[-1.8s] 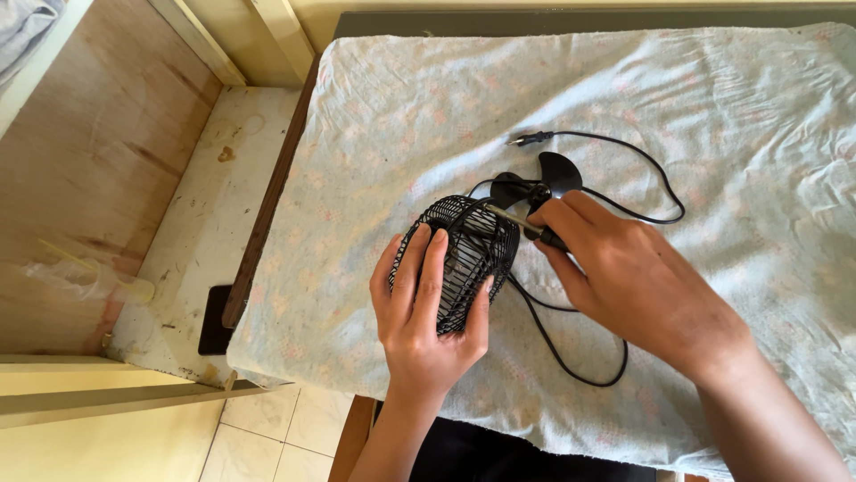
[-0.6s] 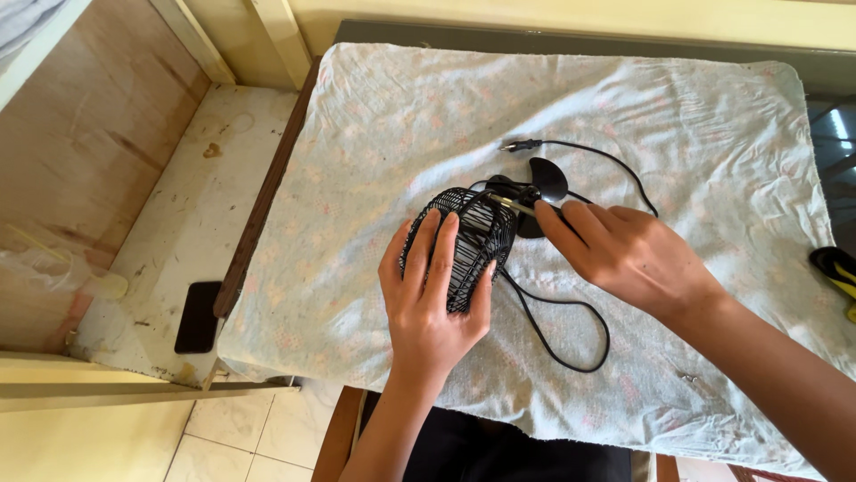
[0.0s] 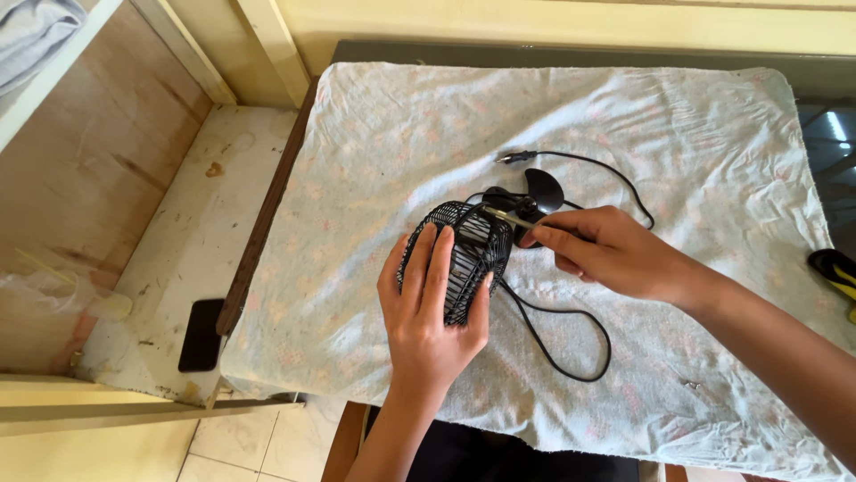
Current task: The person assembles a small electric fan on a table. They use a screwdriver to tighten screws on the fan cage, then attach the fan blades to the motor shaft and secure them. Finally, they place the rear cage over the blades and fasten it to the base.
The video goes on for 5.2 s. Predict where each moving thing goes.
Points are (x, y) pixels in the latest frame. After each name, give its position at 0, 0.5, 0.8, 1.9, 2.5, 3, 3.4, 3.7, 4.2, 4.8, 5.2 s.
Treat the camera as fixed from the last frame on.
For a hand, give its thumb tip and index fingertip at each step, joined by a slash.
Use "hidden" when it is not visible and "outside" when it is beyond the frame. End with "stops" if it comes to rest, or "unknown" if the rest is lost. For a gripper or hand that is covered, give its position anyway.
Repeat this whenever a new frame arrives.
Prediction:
right hand: (541, 235)/(526, 247) (531, 245)/(530, 210) (575, 238)/(524, 204) (525, 215)/(507, 234) (566, 245)/(535, 210) (530, 250)/(522, 227) (571, 238)/(527, 212) (547, 237)/(529, 212) (543, 241)/(536, 212) (535, 242)/(529, 220) (549, 246)/(533, 214)

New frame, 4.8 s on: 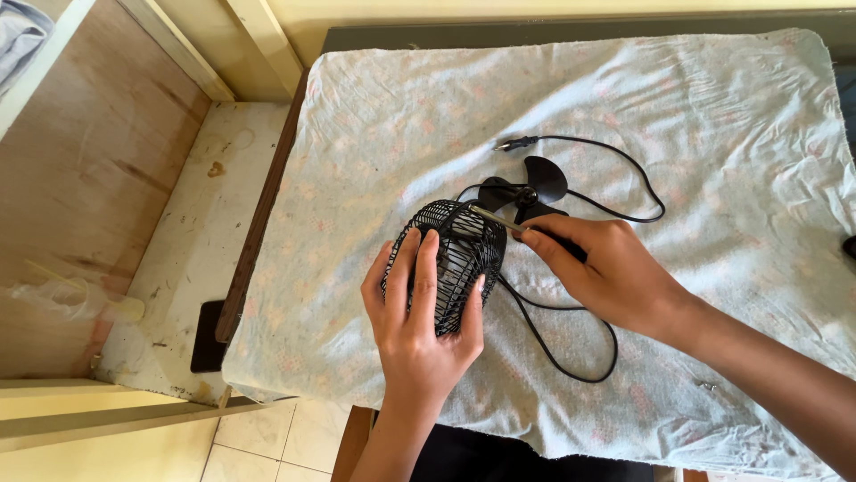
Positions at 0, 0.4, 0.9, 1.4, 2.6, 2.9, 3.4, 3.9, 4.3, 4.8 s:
black-handled screwdriver: (528, 233) (521, 230) (526, 231) (524, 233) (526, 244) (520, 238) (505, 256) (506, 262) stops
black fan body with rear cage, motor and cord: (423, 254) (422, 254) (419, 253) (422, 253) (423, 267) (416, 277) stops
round black wire front grille: (472, 266) (471, 267) (469, 266) (471, 265) (467, 277) (463, 288) (455, 285) stops
left hand: (474, 282)/(432, 238) (472, 283)/(429, 239) (471, 281)/(429, 238) (472, 282)/(432, 237) (473, 295)/(407, 241) (458, 325)/(366, 270) (437, 342)/(372, 303) (436, 343)/(369, 302) (430, 352)/(366, 314) (390, 342)/(376, 315)
right hand: (532, 244)/(526, 219) (547, 248)/(526, 216) (538, 240)/(524, 234) (522, 252)/(516, 214) (517, 256)/(514, 224) (501, 251)/(505, 221) (476, 281)/(488, 238) (473, 284)/(487, 249) (473, 286)/(489, 250) (478, 285)/(494, 255)

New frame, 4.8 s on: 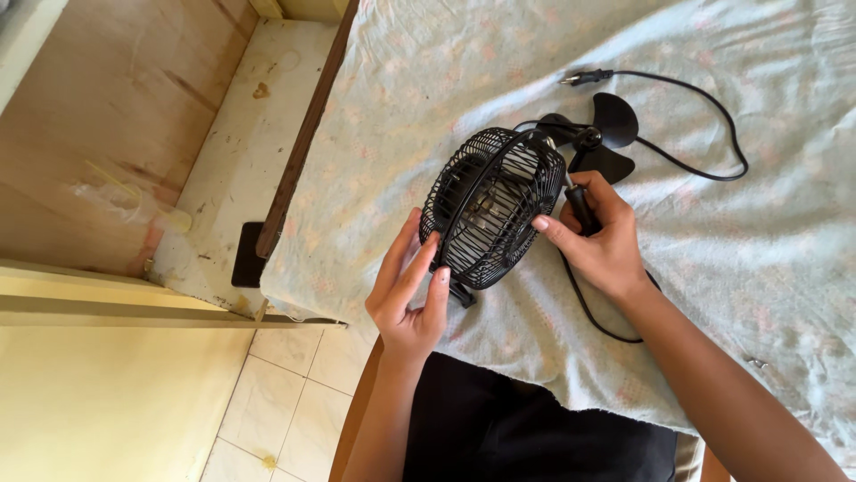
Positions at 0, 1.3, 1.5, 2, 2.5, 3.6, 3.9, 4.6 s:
black-handled screwdriver: (578, 202) outside (839, 404) (818, 402) (693, 383) (524, 252) (521, 249) (524, 258)
black fan body with rear cage, motor and cord: (471, 201) (468, 183) (469, 181) (477, 189) (486, 191) (500, 188) stops
round black wire front grille: (518, 216) (517, 214) (518, 211) (524, 212) (531, 207) (544, 199) stops
tiny metal screw: hidden (778, 362) (787, 367) hidden hidden (468, 242) stops
left hand: (443, 265)/(433, 235) (459, 251)/(451, 224) (458, 251)/(451, 223) (464, 256)/(456, 228) (456, 255)/(449, 230) (457, 261)/(451, 234) unknown
right hand: (537, 220)/(558, 191) (817, 400)/(828, 377) (798, 384)/(813, 363) (795, 382)/(809, 371) (640, 353)/(647, 338) (480, 251)/(474, 230) (484, 250)/(482, 229) (486, 256)/(486, 234)

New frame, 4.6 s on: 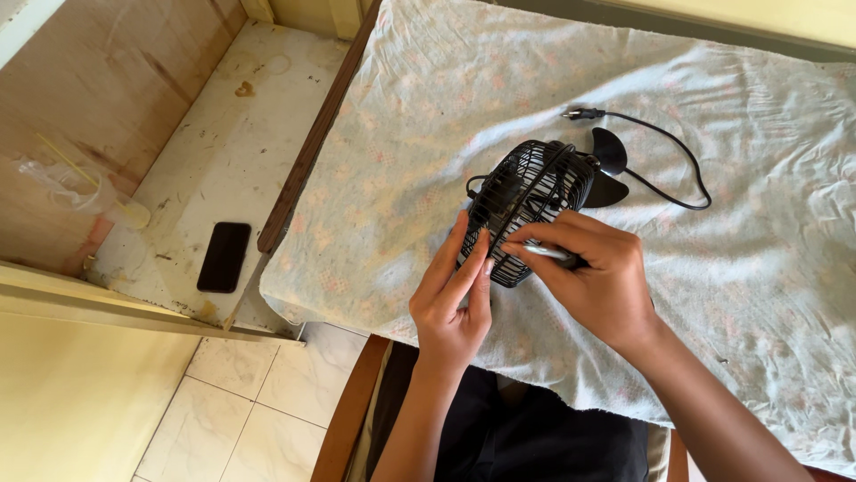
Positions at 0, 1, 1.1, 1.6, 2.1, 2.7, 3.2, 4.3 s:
black-handled screwdriver: (556, 254) (585, 324) (585, 325) (576, 339) (564, 366) (586, 354) (695, 343) (644, 174)
tiny metal screw: (502, 242) hidden hidden (542, 333) (535, 340) hidden hidden hidden
left hand: (489, 259)/(488, 233) (497, 264)/(481, 236) (494, 272)/(478, 252) (541, 338)/(539, 325) (529, 346)/(527, 336) (526, 324)/(527, 314) (633, 293)/(634, 288) (569, 257)/(550, 185)
right hand: (519, 253)/(521, 231) (548, 314)/(540, 308) (550, 315)/(543, 309) (550, 333)/(542, 339) (568, 354)/(537, 344) (587, 355)/(567, 327) (680, 354)/(693, 310) (640, 184)/(629, 156)

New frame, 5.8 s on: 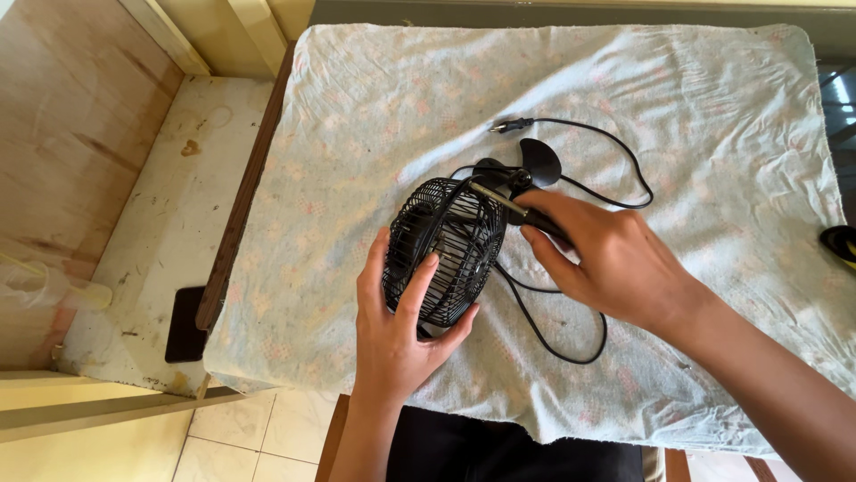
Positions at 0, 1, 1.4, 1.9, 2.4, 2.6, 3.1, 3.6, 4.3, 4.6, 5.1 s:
black-handled screwdriver: (528, 214) (524, 212) (537, 210) (537, 210) (537, 216) (536, 214) (534, 216) (538, 222) (513, 224) (512, 228) (585, 230)
round black wire front grille: (469, 258) (470, 260) (470, 260) (471, 262) (471, 264) (468, 263) (472, 264) (473, 264) (474, 257) (478, 255) (531, 253)
left hand: (474, 307)/(433, 255) (473, 306)/(431, 258) (473, 306)/(429, 258) (478, 308)/(433, 260) (477, 309)/(430, 261) (477, 310)/(430, 262) (478, 311)/(431, 263) (478, 310)/(432, 263) (474, 309)/(433, 262) (472, 318)/(434, 261) (484, 344)/(426, 265)
right hand: (538, 237)/(526, 201) (533, 229)/(528, 189) (546, 215)/(540, 211) (545, 216)/(543, 219) (533, 226)/(544, 222) (529, 225)/(546, 214) (536, 222)/(538, 220) (536, 237)/(542, 217) (442, 305)/(499, 181) (436, 311)/(508, 185) (504, 307)/(586, 181)

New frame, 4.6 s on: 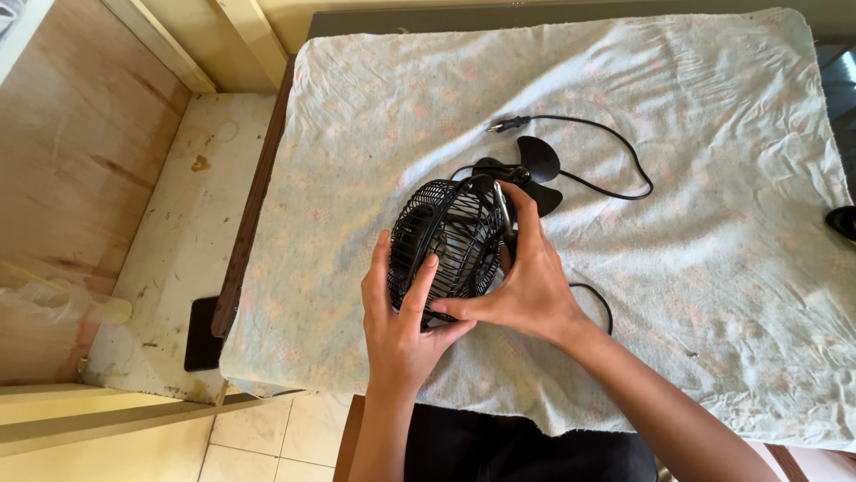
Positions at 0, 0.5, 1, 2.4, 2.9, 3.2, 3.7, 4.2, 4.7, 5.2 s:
black-handled screwdriver: (508, 224) (582, 223) (711, 187) (543, 203) (682, 293) (618, 392) (554, 425) (526, 282) (479, 283) (494, 273)
round black wire front grille: (477, 252) (531, 248) (678, 244) (670, 254) stops
black three-blade fan propeller: (523, 174) (523, 174) (523, 174) (532, 173) (600, 241) (563, 326) (494, 356) (486, 348) stops
left hand: (475, 314)/(432, 258) (486, 339)/(424, 262) (451, 302)/(434, 279) (428, 306)/(426, 289) (435, 313)/(425, 302) (452, 368)/(447, 333) (447, 366)/(462, 349) stops
right hand: (437, 308)/(504, 181) (504, 302)/(581, 174) (635, 283)/(713, 174) (573, 190)/(546, 174) (644, 273)/(637, 250) (603, 380)/(584, 340) (549, 418)/(513, 379) (495, 283)/(494, 259) (468, 273)/(456, 251) (475, 269)/(474, 251)

